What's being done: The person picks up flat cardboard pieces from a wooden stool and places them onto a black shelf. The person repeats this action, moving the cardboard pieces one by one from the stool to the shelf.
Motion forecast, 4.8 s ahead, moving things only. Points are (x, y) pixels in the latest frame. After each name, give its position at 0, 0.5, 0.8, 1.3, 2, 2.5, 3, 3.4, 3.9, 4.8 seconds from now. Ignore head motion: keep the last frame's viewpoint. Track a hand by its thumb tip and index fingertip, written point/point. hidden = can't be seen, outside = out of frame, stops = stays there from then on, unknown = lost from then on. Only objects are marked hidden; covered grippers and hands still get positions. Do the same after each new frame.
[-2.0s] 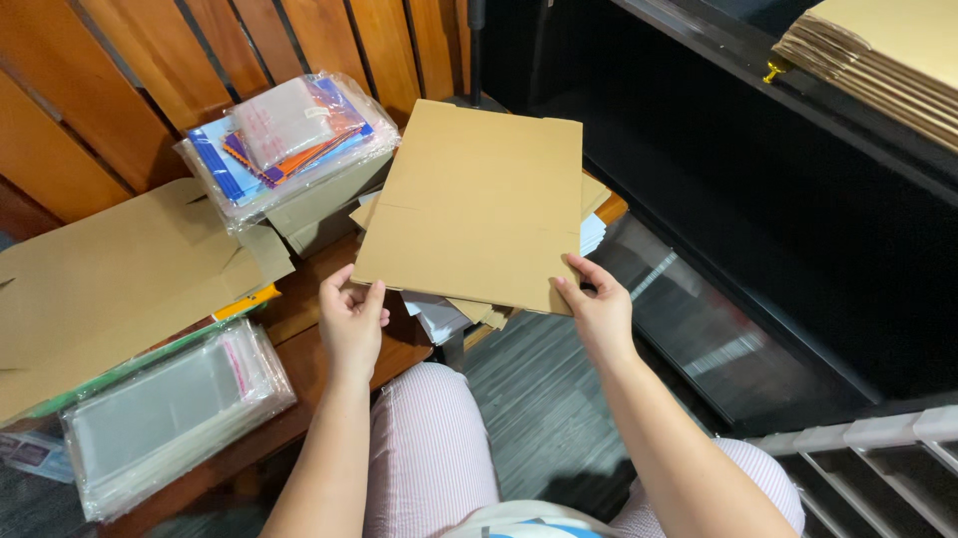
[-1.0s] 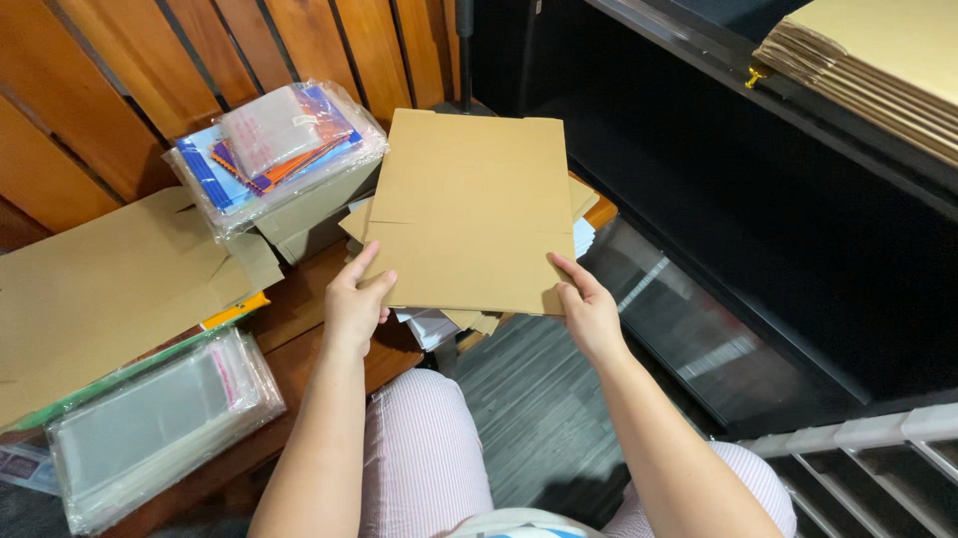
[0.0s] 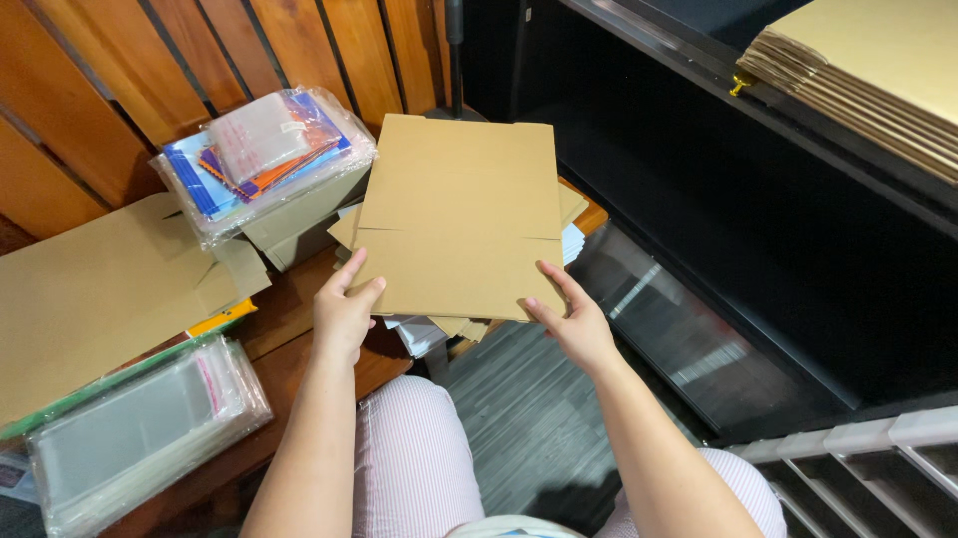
flat brown cardboard piece: (463, 212) (462, 212) (463, 211) (462, 212) (463, 214) (463, 214) (478, 203) (534, 142) (737, 63) outside
left hand: (380, 280)/(361, 252) (380, 281)/(361, 252) (380, 281)/(362, 251) (381, 281)/(362, 252) (378, 279)/(347, 258) (378, 276)/(348, 254) (382, 271)/(350, 246) (420, 266)/(375, 200) (548, 159)/(499, 92) (802, 89)/(745, 16)
right hand: (524, 300)/(540, 262) (525, 297)/(541, 262) (524, 297)/(540, 262) (523, 298)/(540, 259) (543, 296)/(555, 277) (548, 294)/(556, 273) (572, 281)/(580, 257) (658, 242)/(668, 212) (900, 197)/(910, 161) outside

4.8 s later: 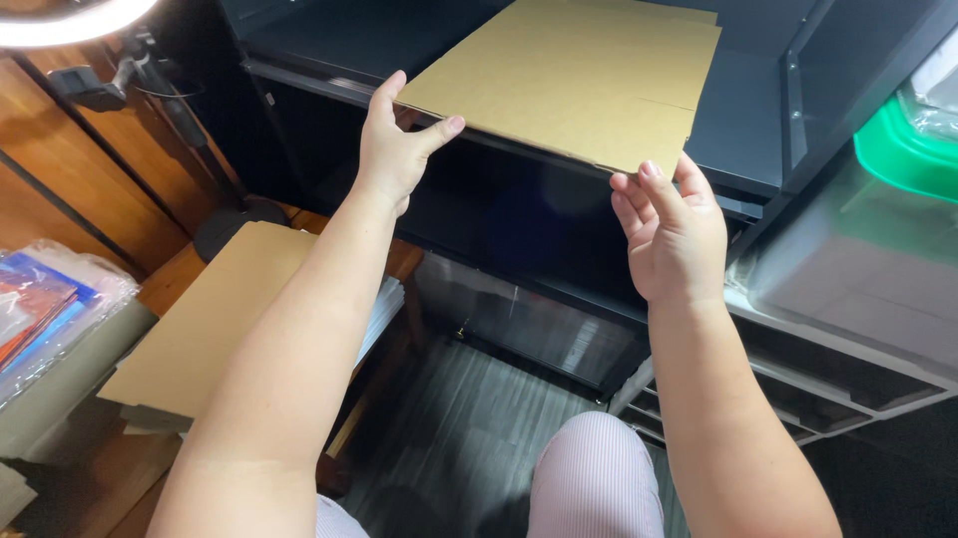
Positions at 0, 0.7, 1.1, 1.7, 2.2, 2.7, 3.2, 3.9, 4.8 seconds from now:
flat brown cardboard piece: (569, 78) (582, 71) (592, 61) (601, 51) (601, 52) (467, 83) stops
flat brown cardboard piece: (239, 317) (239, 317) (239, 317) (239, 317) (239, 317) (239, 317) (239, 317) (239, 338) (231, 337)
left hand: (461, 122)/(402, 74) (465, 100)/(417, 66) (478, 88)/(439, 59) (490, 84)/(453, 59) (489, 85)/(448, 59) (457, 147)/(420, 113) (227, 378)/(191, 364) (145, 395)/(87, 399) (152, 394)/(105, 397)
right hand: (643, 164)/(658, 154) (639, 151)/(671, 122) (644, 138)/(677, 112) (652, 125)/(685, 102) (651, 126)/(682, 103) (675, 151)/(700, 133) (411, 328)/(413, 317) (287, 456)/(290, 402) (281, 455)/(295, 403)

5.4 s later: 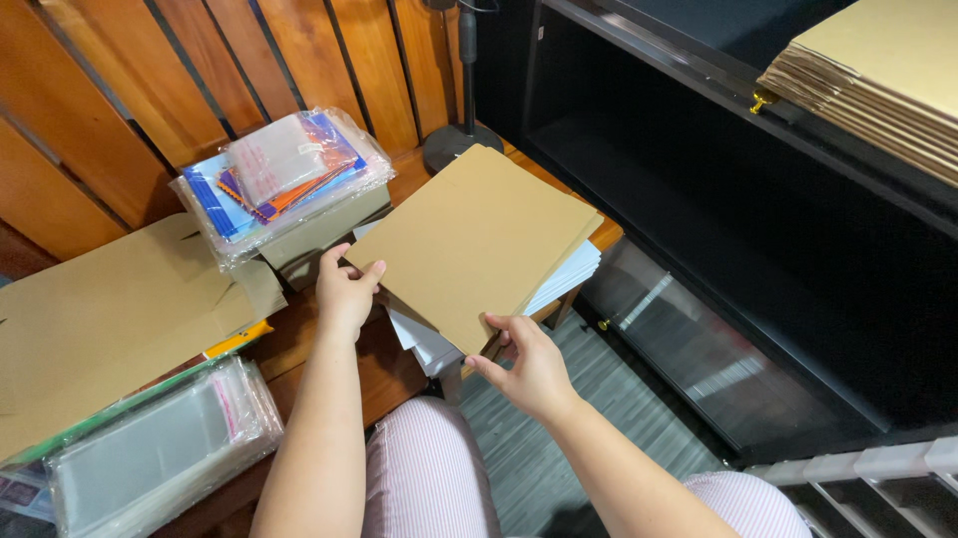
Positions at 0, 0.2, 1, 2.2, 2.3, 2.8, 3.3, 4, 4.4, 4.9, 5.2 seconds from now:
left hand: (380, 264)/(346, 252) (379, 266)/(346, 253) (378, 267)/(344, 253) (386, 285)/(349, 275) (389, 288)/(354, 281) (401, 301)/(381, 292) (413, 288)/(397, 266) (418, 289)/(409, 267) stops
right hand: (468, 360)/(489, 322) (470, 360)/(491, 321) (474, 351)/(491, 322) (504, 329)/(514, 304) (510, 327)/(520, 301) (541, 305)/(553, 285) (540, 291)/(542, 273) stops

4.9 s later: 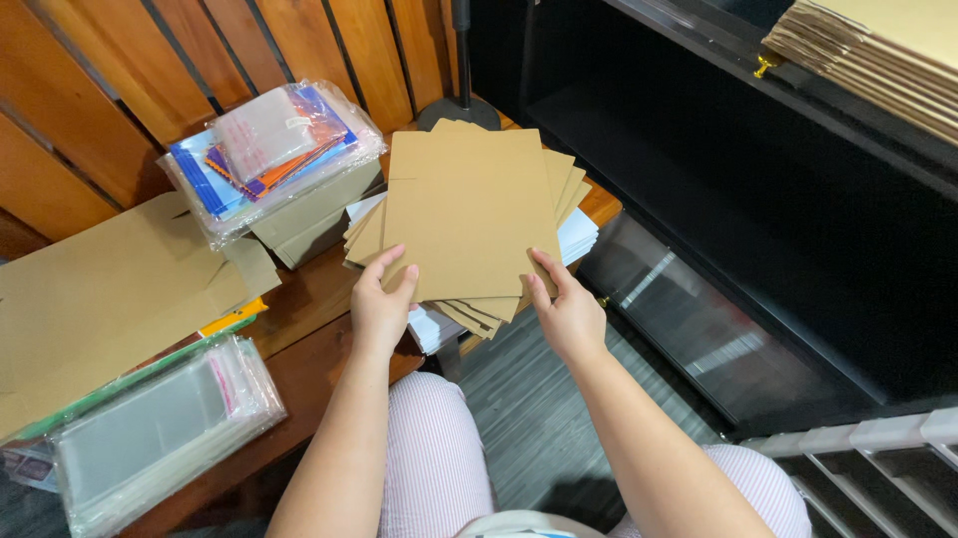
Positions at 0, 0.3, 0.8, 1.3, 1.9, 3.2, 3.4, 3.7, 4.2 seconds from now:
flat brown cardboard piece: (469, 212) (469, 213) (469, 215) (466, 211) (475, 205) outside outside outside outside
left hand: (414, 267)/(402, 248) (410, 270)/(398, 247) (404, 281)/(370, 256) (418, 298)/(373, 264) (424, 280)/(386, 255) (762, 105)/(753, 85) (837, 66)/(835, 48) (895, 28)/outside (903, 40)/(905, 16)
right hand: (530, 274)/(532, 249) (536, 274)/(533, 250) (549, 279)/(565, 255) (545, 281)/(557, 254) (547, 282)/(560, 261) outside outside outside outside

